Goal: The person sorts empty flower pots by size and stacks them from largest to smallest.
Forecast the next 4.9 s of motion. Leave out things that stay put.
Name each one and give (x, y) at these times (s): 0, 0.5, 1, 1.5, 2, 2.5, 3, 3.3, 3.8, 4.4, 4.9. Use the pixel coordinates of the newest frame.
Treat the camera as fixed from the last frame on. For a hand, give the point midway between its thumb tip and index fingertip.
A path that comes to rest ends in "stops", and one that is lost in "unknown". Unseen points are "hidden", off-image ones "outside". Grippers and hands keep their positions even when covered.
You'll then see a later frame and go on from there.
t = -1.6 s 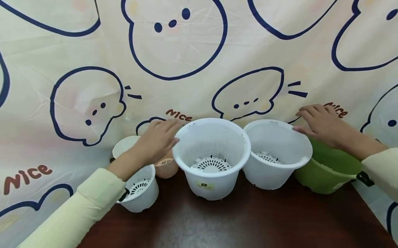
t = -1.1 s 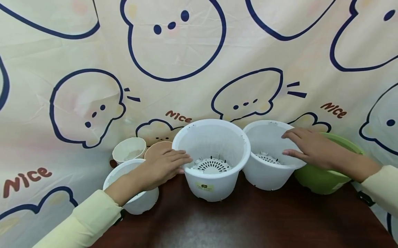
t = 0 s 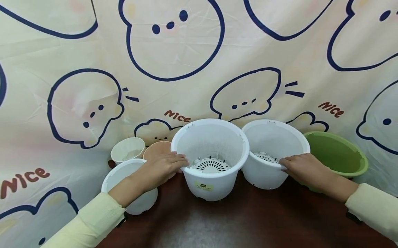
medium white flower pot: (274, 154) (273, 152) (274, 144) (274, 141) (280, 134) (287, 126) (293, 114) (296, 107) (294, 99) (285, 92) (275, 91)
right hand: (277, 170) (277, 168) (276, 159) (277, 154) (283, 149) (293, 142) (304, 133) (307, 127) (304, 119) (295, 114) (289, 114)

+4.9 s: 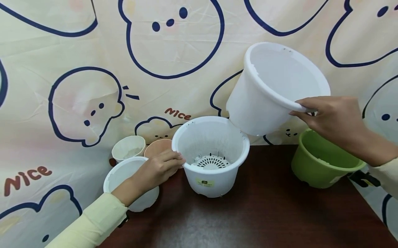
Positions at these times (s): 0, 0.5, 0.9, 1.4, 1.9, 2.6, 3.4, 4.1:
medium white flower pot: (275, 88) (262, 90) (255, 89) (244, 90) (234, 94) (222, 106) (217, 116) (216, 127)
right hand: (289, 112) (277, 112) (270, 112) (260, 113) (249, 116) (238, 126) (231, 134) (226, 143)

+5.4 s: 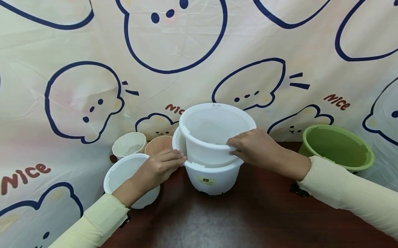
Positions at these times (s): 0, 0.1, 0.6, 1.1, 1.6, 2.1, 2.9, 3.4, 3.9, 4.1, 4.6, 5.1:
right hand: (224, 152) (224, 152) (224, 155) (222, 154) (219, 159) (219, 164) (215, 166) (220, 161) (275, 139) (310, 149) (330, 170) (331, 171)

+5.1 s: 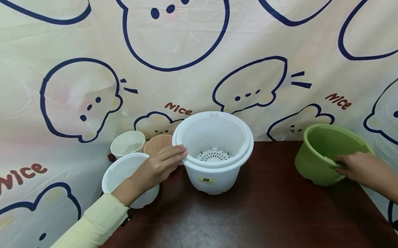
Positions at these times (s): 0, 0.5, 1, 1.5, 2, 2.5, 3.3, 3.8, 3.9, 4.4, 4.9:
green flower pot: (332, 155) (332, 156) (332, 143) (325, 126) (323, 120) (320, 113) (318, 96) (316, 90) (314, 89) (307, 87) (300, 84)
right hand: (332, 171) (333, 169) (337, 162) (341, 145) (345, 138) (345, 132) (345, 118) (342, 113) (340, 113) (333, 108) (327, 105)

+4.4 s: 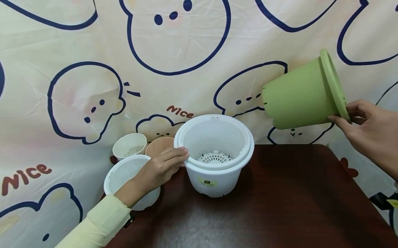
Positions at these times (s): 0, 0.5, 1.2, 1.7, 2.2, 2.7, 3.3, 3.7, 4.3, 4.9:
green flower pot: (305, 92) (299, 89) (290, 87) (285, 88) (278, 89) (271, 90) (261, 90) (254, 91) (243, 97) (232, 106)
right hand: (333, 112) (327, 109) (318, 107) (312, 107) (303, 108) (296, 108) (287, 108) (280, 108) (267, 114) (256, 121)

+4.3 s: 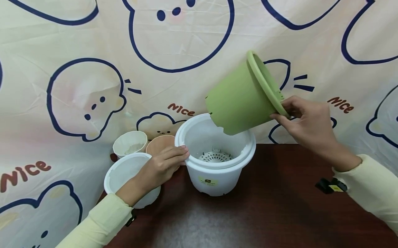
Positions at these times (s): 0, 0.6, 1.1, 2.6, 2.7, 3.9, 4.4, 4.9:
green flower pot: (246, 95) (235, 104) (231, 106) (219, 136) (218, 136) (215, 139) stops
right hand: (270, 113) (259, 120) (250, 126) (228, 150) (227, 150) (217, 160) (221, 160) (225, 155)

